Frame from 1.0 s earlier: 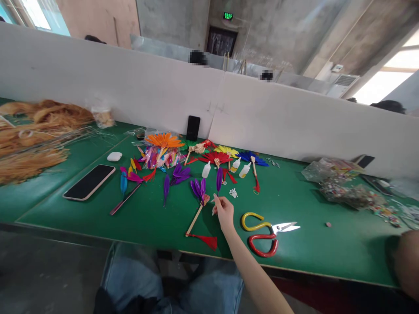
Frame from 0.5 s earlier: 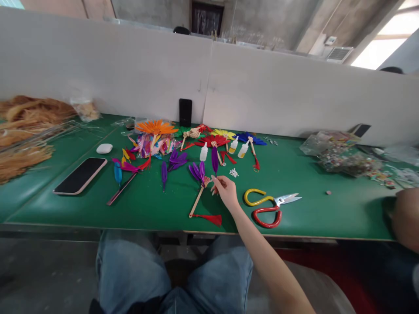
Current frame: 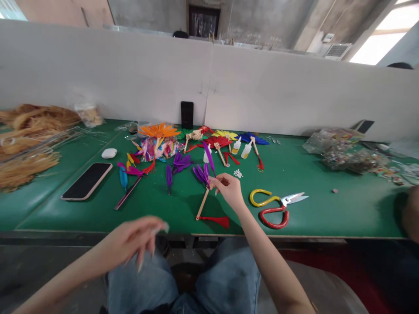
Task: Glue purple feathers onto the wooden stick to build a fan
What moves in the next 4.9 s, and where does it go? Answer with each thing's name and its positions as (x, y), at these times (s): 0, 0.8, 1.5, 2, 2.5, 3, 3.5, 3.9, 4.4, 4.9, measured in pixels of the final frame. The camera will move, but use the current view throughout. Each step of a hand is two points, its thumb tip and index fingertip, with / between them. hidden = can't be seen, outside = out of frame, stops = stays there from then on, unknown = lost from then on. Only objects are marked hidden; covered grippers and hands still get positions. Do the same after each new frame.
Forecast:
purple feather: (210, 160) (189, 160) (189, 159) (186, 158) (187, 158) (189, 158) (190, 158) (190, 158) stops
left hand: (169, 213)/(175, 210) (198, 161)/(194, 170) (196, 162)/(190, 173) (194, 161)/(188, 171) (195, 162)/(189, 171) (198, 164)/(195, 172) (198, 167)/(197, 172) (198, 167)/(196, 172) (197, 165)/(196, 171) (196, 163)/(192, 169)
right hand: (212, 178)/(213, 183) (199, 167)/(198, 174) (199, 171)/(194, 177) (198, 172)/(194, 177) (197, 175)/(193, 178) (196, 172)/(193, 177) (195, 174)/(192, 180) (195, 174)/(192, 180) (195, 175)/(192, 179) (195, 173)/(189, 177)

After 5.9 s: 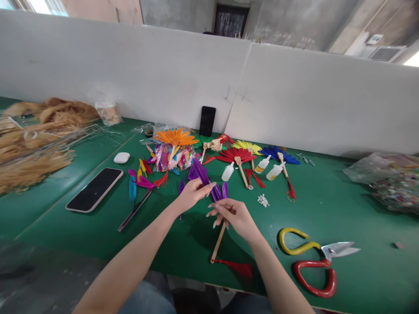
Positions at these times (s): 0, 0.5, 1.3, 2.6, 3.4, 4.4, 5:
purple feather: (204, 175) (206, 177) (207, 177) (217, 180) (218, 180) (211, 181) (203, 176)
left hand: (214, 185)/(209, 193) (217, 188)/(210, 195) (217, 189)/(208, 196) (224, 195)/(218, 200) (225, 199)/(214, 208) (224, 192)/(216, 203) (214, 183)/(207, 194)
right hand: (216, 205)/(210, 207) (219, 203)/(211, 204) (217, 204)/(213, 207) (216, 205)/(215, 214) (209, 212)/(215, 217) (217, 204)/(217, 219) (224, 200)/(219, 212)

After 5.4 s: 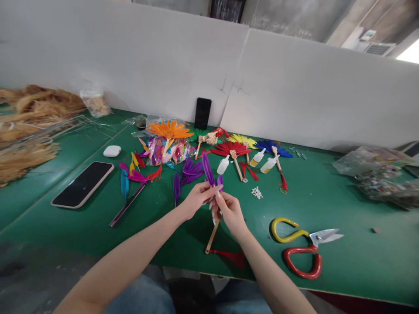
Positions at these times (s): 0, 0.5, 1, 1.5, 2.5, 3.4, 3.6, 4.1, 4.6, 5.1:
purple feather: (208, 172) (218, 176) (214, 178) (209, 175) (190, 164) (209, 174) (210, 174) (206, 173) (207, 174) (199, 171)
left hand: (221, 187)/(215, 195) (219, 194)/(210, 201) (219, 197)/(210, 205) (218, 188)/(208, 198) (206, 173)/(196, 187) (218, 186)/(210, 196) (219, 187)/(211, 196) (219, 185)/(215, 195) (218, 185)/(212, 195) (213, 180)/(208, 188)
right hand: (217, 192)/(214, 207) (213, 203)/(209, 218) (205, 207)/(206, 216) (213, 200)/(217, 210) (211, 200)/(211, 213) (214, 196)/(209, 205) (214, 197)/(213, 208) (219, 192)/(213, 207) (215, 196)/(212, 209) (223, 201)/(223, 209)

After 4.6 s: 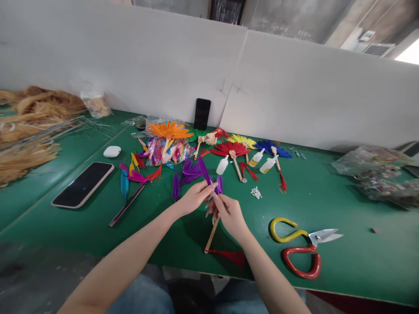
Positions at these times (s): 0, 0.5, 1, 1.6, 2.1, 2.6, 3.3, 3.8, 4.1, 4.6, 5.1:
purple feather: (206, 174) (198, 171) (205, 179) (204, 185) (197, 176) (200, 177) (201, 178) (201, 177) stops
left hand: (216, 185)/(210, 195) (212, 180)/(207, 188) (223, 188)/(216, 198) (225, 194)/(214, 208) (215, 184)/(201, 200) (217, 187)/(208, 198) (217, 188)/(211, 199) (217, 187)/(216, 198) stops
right hand: (214, 195)/(210, 209) (221, 201)/(222, 208) (238, 217)/(235, 217) (227, 204)/(224, 210) (243, 215)/(237, 223) (224, 228)/(224, 212) (204, 232)/(211, 212) (210, 231)/(215, 211) (204, 229)/(211, 211) (251, 219)/(249, 217) (212, 240)/(221, 216)

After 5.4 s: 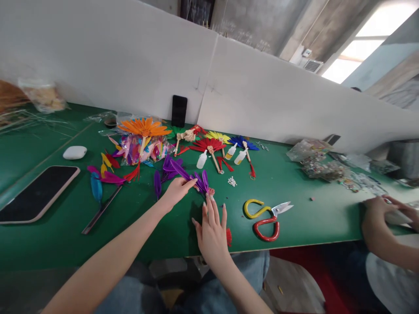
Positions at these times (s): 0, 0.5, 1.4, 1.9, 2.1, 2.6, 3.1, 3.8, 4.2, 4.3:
purple feather: (181, 171) (182, 172) (181, 172) (182, 172) (181, 172) (181, 171) (173, 166) (188, 168) (190, 172) (190, 172)
wooden fan stick with purple feathers and red tassel: (207, 211) (207, 211) (207, 211) (207, 211) (207, 211) (207, 211) (192, 212) (190, 216) stops
left hand: (198, 179)/(196, 190) (198, 180)/(196, 191) (196, 179)/(195, 190) (197, 179)/(196, 190) (197, 179)/(196, 190) (195, 178)/(194, 189) (189, 170)/(183, 182) (199, 179)/(192, 187) (201, 184)/(196, 190) (201, 185)/(195, 190)
right hand: (197, 219)/(201, 204) (198, 220)/(199, 204) (232, 202)/(228, 200) (237, 202)/(228, 199) (239, 203)/(230, 202) (205, 220)/(213, 206) (189, 227)/(187, 214) (194, 190)/(194, 198) (198, 191)/(199, 199) (198, 191)/(199, 200)

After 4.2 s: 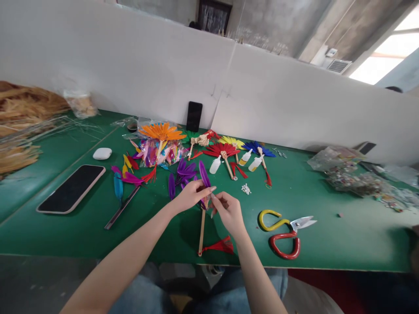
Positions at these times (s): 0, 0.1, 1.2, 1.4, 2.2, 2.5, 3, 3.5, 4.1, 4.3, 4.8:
purple feather: (205, 177) (205, 177) (204, 177) (203, 176) (199, 177) (202, 175) (200, 174) (205, 181) (204, 184) stops
left hand: (215, 190)/(210, 195) (215, 190)/(209, 195) (215, 189)/(208, 192) (214, 187)/(207, 191) (210, 188)/(204, 192) (210, 186)/(204, 191) (205, 173)/(199, 177) (209, 179)/(199, 183) (209, 182)/(198, 186) (210, 182)/(200, 186) (200, 169)/(198, 172)
right hand: (212, 196)/(213, 205) (212, 196)/(212, 206) (213, 196)/(217, 210) (215, 196)/(214, 208) (217, 207)/(214, 204) (209, 199)/(207, 207) (209, 202)/(212, 201) (195, 223)/(214, 194) (198, 220)/(208, 196) (199, 219)/(205, 197) (200, 218)/(204, 197)

